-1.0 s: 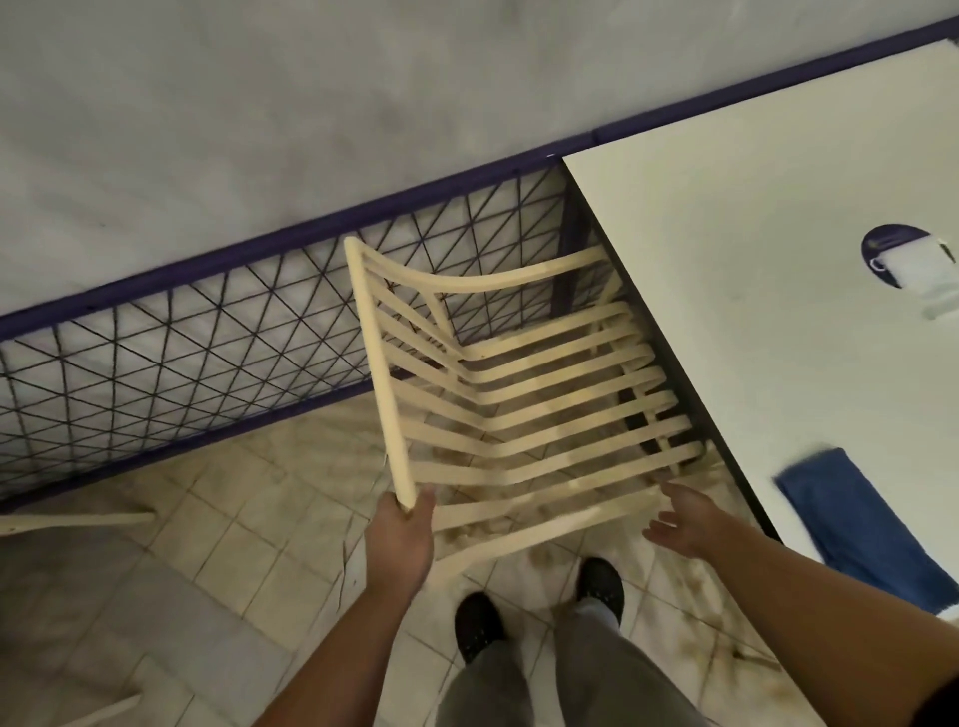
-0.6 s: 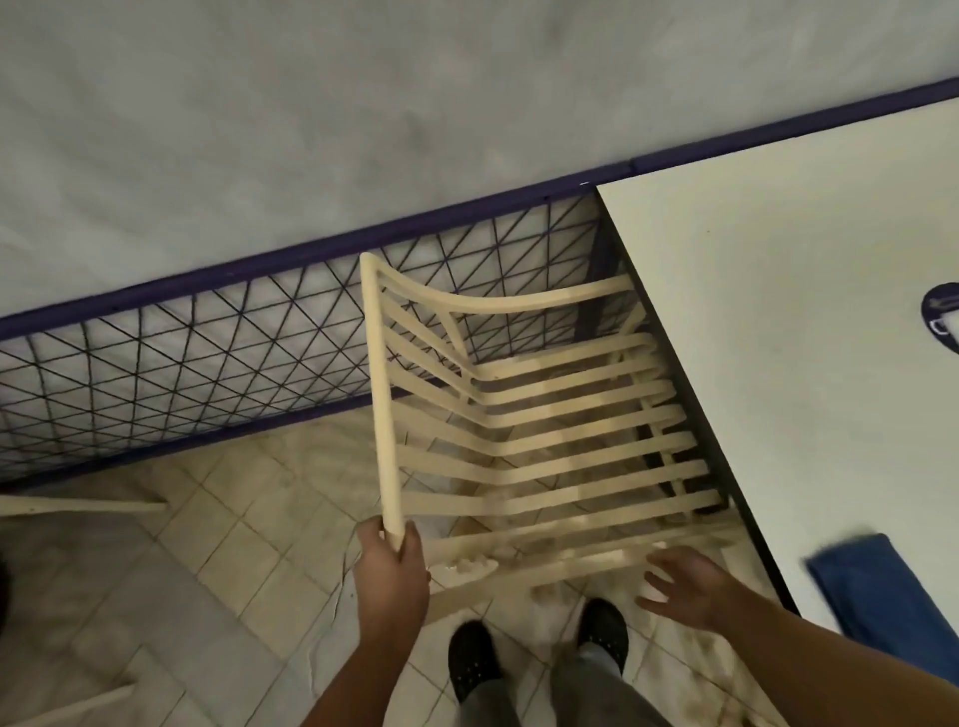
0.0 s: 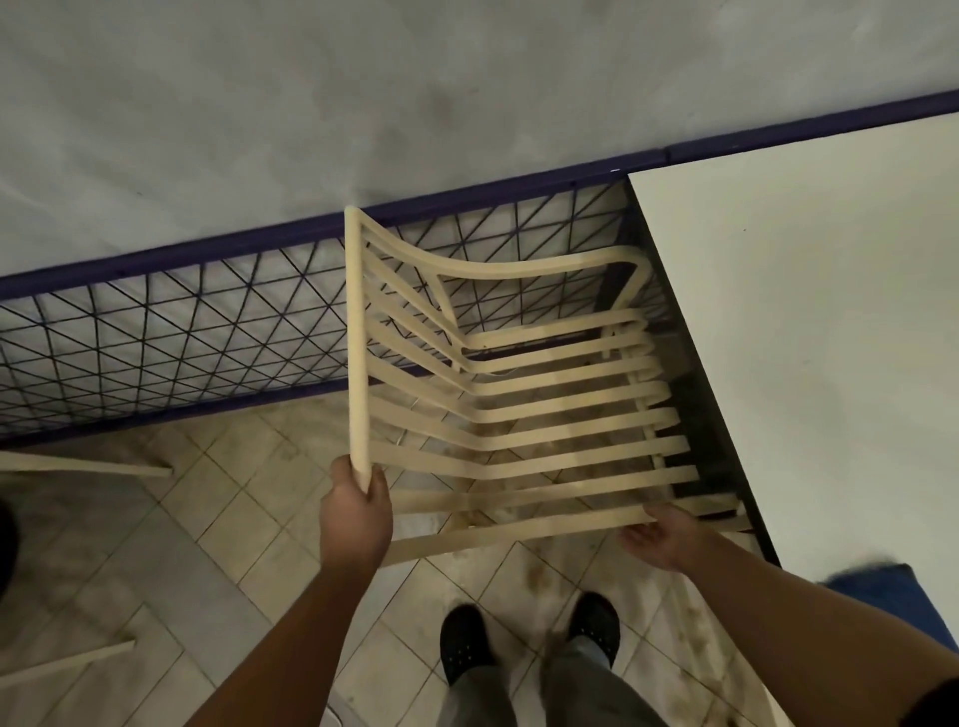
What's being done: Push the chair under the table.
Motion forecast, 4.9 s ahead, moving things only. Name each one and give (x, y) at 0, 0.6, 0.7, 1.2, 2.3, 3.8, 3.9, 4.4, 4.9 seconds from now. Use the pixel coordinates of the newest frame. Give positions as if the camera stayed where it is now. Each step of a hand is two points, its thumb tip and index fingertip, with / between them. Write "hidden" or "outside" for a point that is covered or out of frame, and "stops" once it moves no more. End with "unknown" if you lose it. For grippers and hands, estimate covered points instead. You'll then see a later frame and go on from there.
cream slatted armchair: (491, 408) (490, 407) (489, 408) (506, 417) (528, 453) stops
left hand: (374, 466)/(363, 466) (376, 466)/(363, 465) (377, 467)/(360, 463) (390, 498)/(359, 456) outside/(547, 700) outside outside outside outside
right hand: (638, 513)/(628, 514) (643, 515)/(634, 518) (644, 519)/(635, 522) (637, 589)/(629, 575) outside outside outside outside outside

